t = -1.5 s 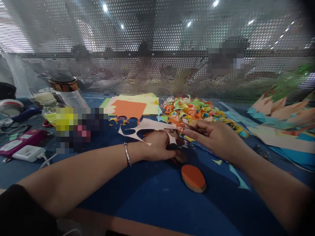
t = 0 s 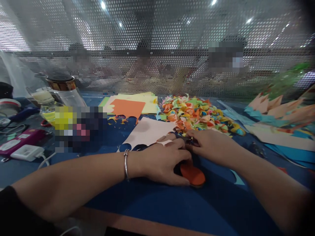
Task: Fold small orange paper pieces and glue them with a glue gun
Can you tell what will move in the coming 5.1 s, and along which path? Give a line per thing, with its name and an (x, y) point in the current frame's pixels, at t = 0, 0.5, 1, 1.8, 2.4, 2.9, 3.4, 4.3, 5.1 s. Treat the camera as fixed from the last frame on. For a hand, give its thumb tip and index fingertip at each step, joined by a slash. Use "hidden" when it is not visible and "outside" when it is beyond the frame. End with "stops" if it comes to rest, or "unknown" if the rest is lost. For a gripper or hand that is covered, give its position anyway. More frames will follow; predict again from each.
orange paper oval: (192, 174) (196, 176) (199, 208) (204, 211) (202, 209) stops
large brown cardboard oval: (194, 178) (198, 181) (201, 174) stops
left hand: (191, 188)/(188, 167) (199, 189)/(189, 171) (179, 148)/(181, 145) (207, 214)/(199, 191) (207, 220)/(198, 195) (214, 225)/(205, 197) (213, 229)/(202, 196) (211, 222)/(201, 194) (218, 233)/(211, 204)

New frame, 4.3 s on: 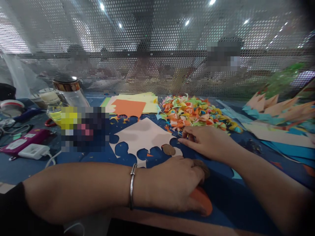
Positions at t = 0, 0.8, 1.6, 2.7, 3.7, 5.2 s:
orange paper oval: (201, 200) (202, 202) (184, 138) (176, 129) stops
left hand: (211, 212)/(200, 188) (217, 223)/(211, 197) (203, 150)/(186, 132) (178, 127)/(182, 130) (188, 130)/(181, 129) (179, 136)/(177, 119)
right hand: (180, 139)/(186, 141) (179, 139)/(186, 141) (186, 135)/(185, 133) (183, 132)/(180, 135) (182, 130)/(186, 135) (181, 130)/(186, 135)

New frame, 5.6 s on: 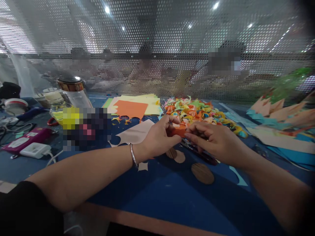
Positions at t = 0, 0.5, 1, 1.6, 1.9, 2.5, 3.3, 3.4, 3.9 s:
orange paper oval: (178, 130) (178, 135) (181, 135) (184, 137) (181, 128) (175, 129) (177, 131) (176, 131) (180, 128)
left hand: (179, 139)/(178, 125) (175, 141)/(175, 133) (177, 140)/(180, 140) (181, 141)/(182, 141) (181, 130)/(176, 131) (181, 128)/(172, 129) (180, 128)/(175, 127) (180, 128)/(175, 126) (187, 128)/(178, 128)
right hand: (184, 134)/(189, 140) (182, 137)/(187, 144) (182, 137)/(186, 144) (187, 142)/(190, 144) (194, 131)/(196, 134) (183, 136)/(178, 135) (184, 136)/(180, 136) (184, 136)/(181, 137) (186, 133)/(187, 136)

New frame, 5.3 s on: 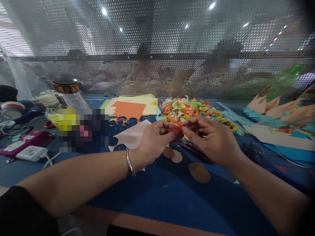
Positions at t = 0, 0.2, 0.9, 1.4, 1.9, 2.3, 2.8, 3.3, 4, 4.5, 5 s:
orange paper oval: (176, 129) (176, 129) (178, 130) (178, 132) (181, 132) (181, 142) (179, 144) (176, 150) (170, 157) stops
small pale pink paper oval: (177, 157) (177, 157) (177, 157) (177, 157) (177, 157) (177, 157) (176, 156) (178, 156) (174, 132) (176, 133) (178, 132)
left hand: (186, 131)/(175, 129) (188, 132)/(176, 131) (191, 135)/(177, 131) (192, 135)/(181, 139) (183, 129)/(175, 144) (174, 156)/(176, 143) (179, 157)/(171, 150) (177, 156)/(180, 151) (176, 131)/(171, 130) (180, 129)/(176, 132) (186, 136)/(176, 134)
right hand: (184, 129)/(182, 128) (183, 130)/(181, 128) (183, 131)/(184, 134) (184, 129)/(186, 135) (184, 129)/(189, 135) (184, 142)/(189, 146) (185, 143)/(190, 147) (183, 146)/(189, 150) (180, 138)/(182, 140) (181, 136)/(181, 138) (181, 135)/(184, 138)

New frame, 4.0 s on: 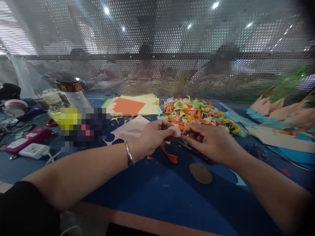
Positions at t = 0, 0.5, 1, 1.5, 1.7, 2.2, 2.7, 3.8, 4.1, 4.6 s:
small pale pink paper oval: (175, 132) (178, 133) (179, 132) (179, 133) (179, 133) (180, 131) (182, 131) (179, 135) stops
left hand: (177, 131)/(173, 130) (181, 129)/(177, 132) (188, 136)/(178, 134) (184, 136)/(176, 137) (186, 137)/(176, 137) (185, 131)/(179, 135) (186, 131)/(179, 135) (177, 141)/(174, 139) stops

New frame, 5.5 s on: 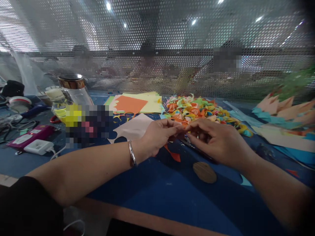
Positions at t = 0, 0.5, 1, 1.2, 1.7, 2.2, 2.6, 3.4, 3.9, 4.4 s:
left hand: (188, 127)/(179, 129) (180, 127)/(176, 128) (182, 127)/(178, 127) (184, 124)/(181, 126) (182, 128)/(183, 131) (180, 128)/(180, 130) (183, 129)/(185, 132) (181, 131)/(182, 134) (183, 131)/(182, 135) (189, 131)/(185, 128)
right hand: (188, 135)/(187, 134) (183, 135)/(181, 134) (182, 134)/(181, 138) (185, 131)/(185, 136) (185, 131)/(186, 135) (184, 134)/(183, 136) (184, 133)/(186, 138) (181, 132)/(186, 137) (182, 131)/(187, 136) (187, 128)/(188, 128)

